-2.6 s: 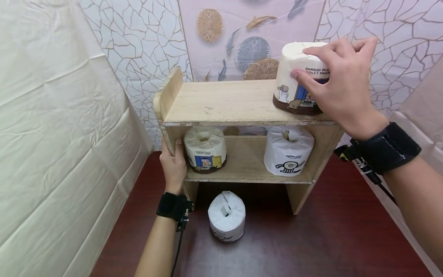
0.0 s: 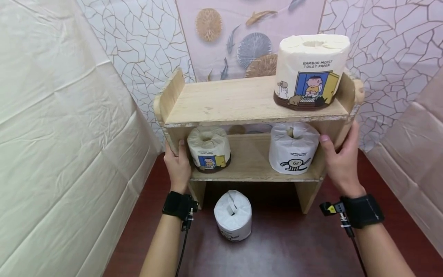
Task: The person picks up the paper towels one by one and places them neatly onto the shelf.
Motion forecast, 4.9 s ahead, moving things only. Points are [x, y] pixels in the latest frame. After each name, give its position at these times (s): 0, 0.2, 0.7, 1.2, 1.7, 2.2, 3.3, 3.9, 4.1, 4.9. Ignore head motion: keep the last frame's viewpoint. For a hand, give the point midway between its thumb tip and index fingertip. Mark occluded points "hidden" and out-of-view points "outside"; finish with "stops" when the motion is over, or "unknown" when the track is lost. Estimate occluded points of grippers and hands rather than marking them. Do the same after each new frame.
left hand: [183, 135] [182, 135] [183, 135] [183, 134] [182, 134] [185, 135] [187, 162] [207, 175] [210, 178] [217, 189]
right hand: [335, 124] [333, 130] [328, 137] [326, 142] stops

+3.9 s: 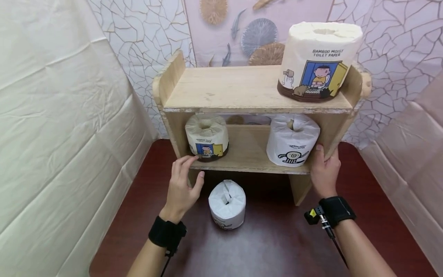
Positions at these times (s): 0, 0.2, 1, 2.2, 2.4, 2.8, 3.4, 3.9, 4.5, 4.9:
left hand: [204, 164] [208, 168] [214, 179] [222, 197] [223, 200] [225, 202] stops

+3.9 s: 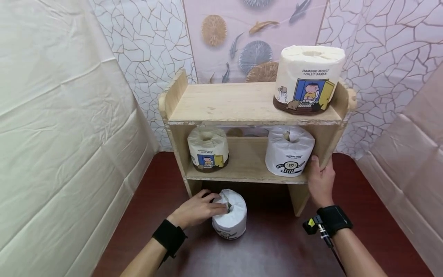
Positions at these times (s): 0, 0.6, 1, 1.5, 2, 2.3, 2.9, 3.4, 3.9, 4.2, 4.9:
white toilet paper roll with black cartoon wrapper: [229, 214] [231, 214] [234, 216] [237, 216] [239, 213] [239, 213] [237, 207] [233, 197] [230, 183] [228, 177] [226, 163]
left hand: [225, 210] [225, 210] [227, 212] [230, 212] [230, 209] [229, 210] [228, 214] [226, 204] [226, 186] [226, 178] [226, 161]

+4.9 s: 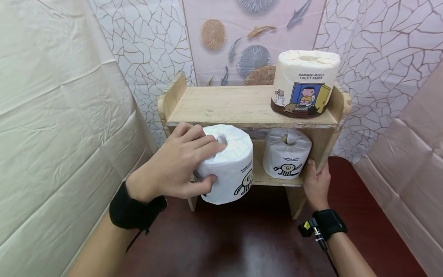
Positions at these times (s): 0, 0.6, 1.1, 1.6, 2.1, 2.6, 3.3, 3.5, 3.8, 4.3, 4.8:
white toilet paper roll with black cartoon wrapper: [224, 164] [221, 149] [224, 136] [220, 121] [216, 103] [212, 91] [216, 88] stops
left hand: [223, 162] [222, 142] [225, 126] [223, 110] [221, 93] [219, 81] [225, 79] [228, 76] [228, 71] [218, 77] [202, 69]

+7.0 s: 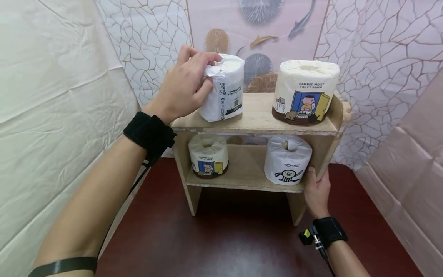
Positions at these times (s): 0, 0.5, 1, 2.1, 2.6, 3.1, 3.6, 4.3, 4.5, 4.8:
left hand: [218, 70] [222, 73] [229, 70] [236, 75] [219, 69] [212, 76] [211, 78] [213, 79] stops

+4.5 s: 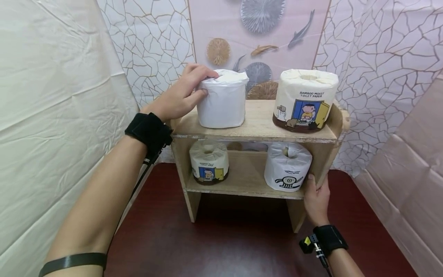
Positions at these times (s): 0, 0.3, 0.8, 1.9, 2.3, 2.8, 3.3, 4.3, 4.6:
left hand: [216, 86] [218, 85] [222, 81] [228, 91] [229, 89] [230, 87] [224, 90] [211, 88] [211, 88]

